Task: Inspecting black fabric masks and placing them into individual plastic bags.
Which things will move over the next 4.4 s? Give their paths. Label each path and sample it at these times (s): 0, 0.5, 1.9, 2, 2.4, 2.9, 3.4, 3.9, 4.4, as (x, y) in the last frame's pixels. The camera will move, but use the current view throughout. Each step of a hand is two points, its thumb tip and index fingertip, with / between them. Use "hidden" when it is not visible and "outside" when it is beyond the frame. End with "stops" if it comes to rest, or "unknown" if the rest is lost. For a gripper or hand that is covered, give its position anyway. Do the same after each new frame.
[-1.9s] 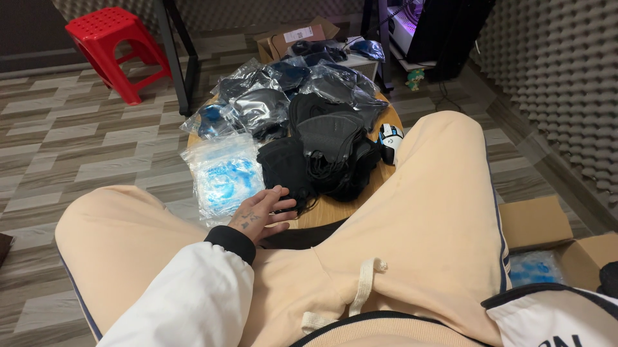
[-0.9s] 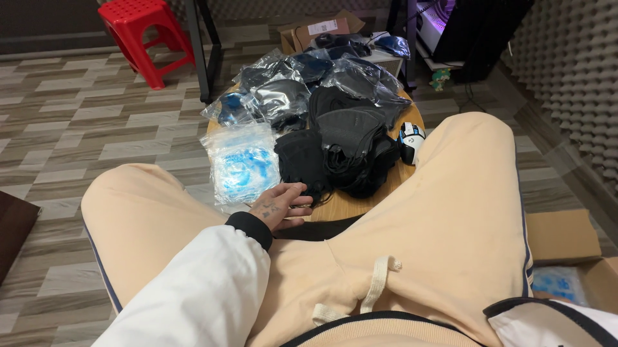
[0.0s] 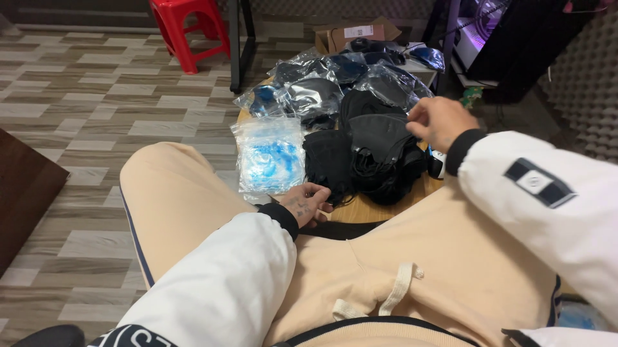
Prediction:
black fabric mask: (380, 136) (380, 136) (327, 184) (327, 184) (329, 186) (331, 186) (332, 188) (327, 184) hidden
black fabric mask: hidden hidden (379, 135) (379, 135) (379, 135) (379, 135) (384, 131) (394, 122) (340, 181)
left hand: (326, 190)/(325, 192) (328, 192)/(327, 195) (320, 167)/(306, 173) (321, 169)/(307, 174) (321, 171)/(307, 175) (325, 173)/(312, 175) (326, 174)/(313, 176) (321, 167)/(305, 172) (326, 161)/(323, 173)
right hand: (413, 129)/(414, 120) (388, 148)/(402, 118) (375, 177)/(368, 174) (380, 174)/(373, 170) (395, 139)/(390, 133) (394, 144)/(390, 136) (409, 128)/(412, 117) (427, 113)/(424, 109) (368, 172)/(371, 169)

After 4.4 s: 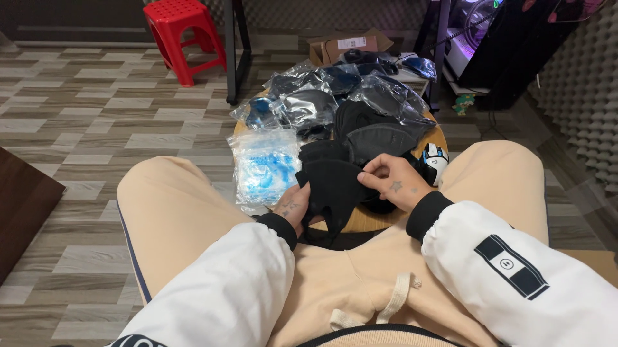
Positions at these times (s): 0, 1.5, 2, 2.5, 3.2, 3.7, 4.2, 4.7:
black fabric mask: (335, 188) (336, 193) (323, 190) (325, 192) (325, 192) (323, 190) hidden hidden
black fabric mask: (379, 142) (379, 142) (379, 142) (379, 142) (377, 139) (368, 161) (331, 187) (333, 192)
left hand: (321, 168)/(319, 180) (321, 158)/(329, 164) (309, 172)/(302, 180) (311, 174)/(305, 183) (313, 174)/(305, 183) (311, 171)/(305, 180) (324, 175)/(319, 176) (318, 161)/(312, 176)
right hand: (363, 178)/(366, 175) (351, 177)/(346, 182) (378, 149)/(376, 144) (385, 153)/(382, 145) (407, 131)/(405, 123) (384, 142)/(381, 137) (351, 173)/(354, 169) (351, 173)/(353, 169)

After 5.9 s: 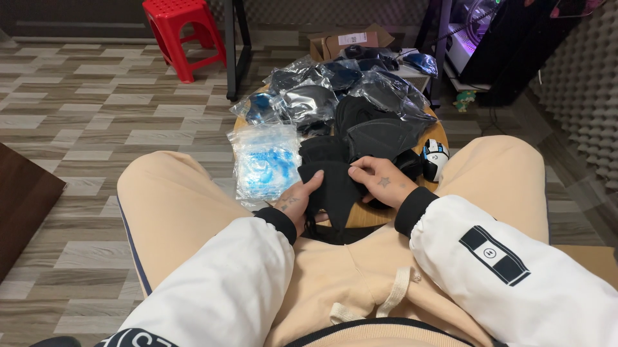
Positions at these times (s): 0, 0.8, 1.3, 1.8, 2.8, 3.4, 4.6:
black fabric mask: (334, 188) (326, 188) (325, 188) (315, 183) hidden hidden hidden
black fabric mask: (380, 138) (380, 138) (375, 138) (380, 141) (335, 188) (335, 185) (327, 188)
left hand: (324, 166)/(315, 177) (311, 171)/(306, 181) (310, 168)/(301, 180) (300, 165)/(294, 176) (316, 157)/(313, 173) (306, 151)/(326, 149) (310, 168)/(304, 177)
right hand: (352, 170)/(349, 172) (382, 158)/(381, 154) (400, 138)/(400, 132) (403, 135)/(400, 127) (352, 170)/(354, 168) (352, 171)/(345, 180) (385, 155)/(386, 150)

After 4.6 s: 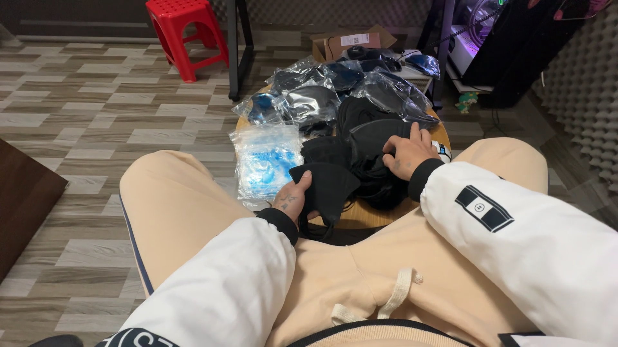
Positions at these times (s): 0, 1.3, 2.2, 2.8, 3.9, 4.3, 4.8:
black fabric mask: (373, 138) (384, 137) (385, 141) (335, 183) (335, 182) (333, 182) (325, 183)
left hand: (312, 168)/(306, 177) (314, 168)/(306, 177) (306, 162)/(300, 171) (318, 162)/(322, 173) (299, 148)/(319, 144) (317, 163)/(314, 174) (309, 166)/(306, 177)
right hand: (387, 156)/(388, 151) (409, 145)/(423, 119) (417, 130)/(415, 128) (366, 171)/(366, 167) (356, 167)/(350, 180) (359, 162)/(358, 168) (391, 152)/(391, 148)

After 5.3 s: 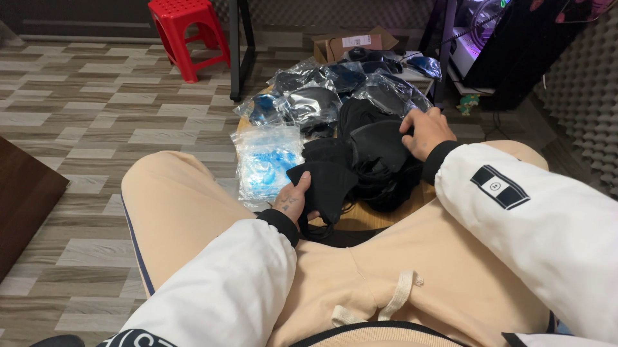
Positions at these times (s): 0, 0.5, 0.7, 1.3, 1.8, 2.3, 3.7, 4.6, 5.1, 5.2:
black fabric mask: (378, 141) (387, 138) (390, 133) (335, 186) (338, 188) (336, 184) (329, 186) (320, 180) hidden hidden
black fabric mask: hidden hidden hidden (380, 139) (380, 139) (380, 139) (380, 139) (382, 144) (335, 185) (335, 184)
left hand: (310, 170)/(304, 179) (308, 166)/(302, 177) (304, 164)/(300, 174) (320, 164)/(326, 174) (319, 157)/(316, 173) (301, 146)/(326, 142) (313, 165)/(307, 174) (300, 159)/(296, 170) (314, 157)/(319, 171) (308, 148)/(319, 166)
right hand: (407, 140)/(406, 133) (418, 124)/(415, 118) (420, 117)/(416, 112) (359, 168)/(363, 164) (357, 169)/(357, 171) (354, 168)/(349, 182) (400, 149)/(398, 146) (410, 132)/(410, 126) (367, 175)/(367, 168) (368, 175)/(365, 171)

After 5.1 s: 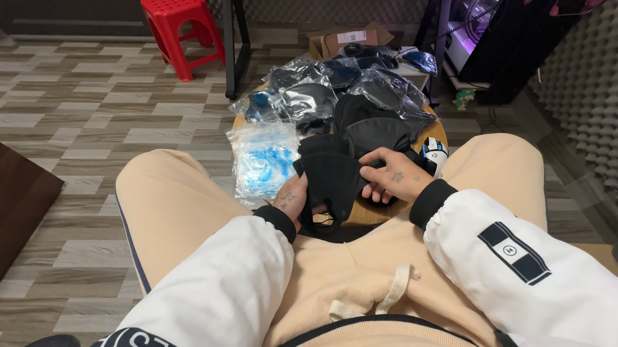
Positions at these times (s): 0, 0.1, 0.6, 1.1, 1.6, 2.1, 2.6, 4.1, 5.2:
black fabric mask: (378, 135) (378, 135) (378, 135) (378, 135) (378, 135) (378, 135) (378, 135) (334, 174) (335, 187)
left hand: (312, 154)/(316, 168) (305, 145)/(316, 164) (317, 150)/(315, 163) (301, 143)/(325, 142) (309, 167)/(305, 176) (316, 166)/(306, 176) (315, 167)/(306, 176) (316, 163)/(313, 169) (304, 151)/(326, 149)
right hand: (365, 172)/(365, 165) (366, 172)/(363, 168) (358, 168)/(356, 174) (355, 164)/(351, 177) (368, 158)/(370, 159) (382, 155)/(382, 151) (382, 147)/(385, 146) (362, 168)/(366, 165) (354, 172)/(349, 184)

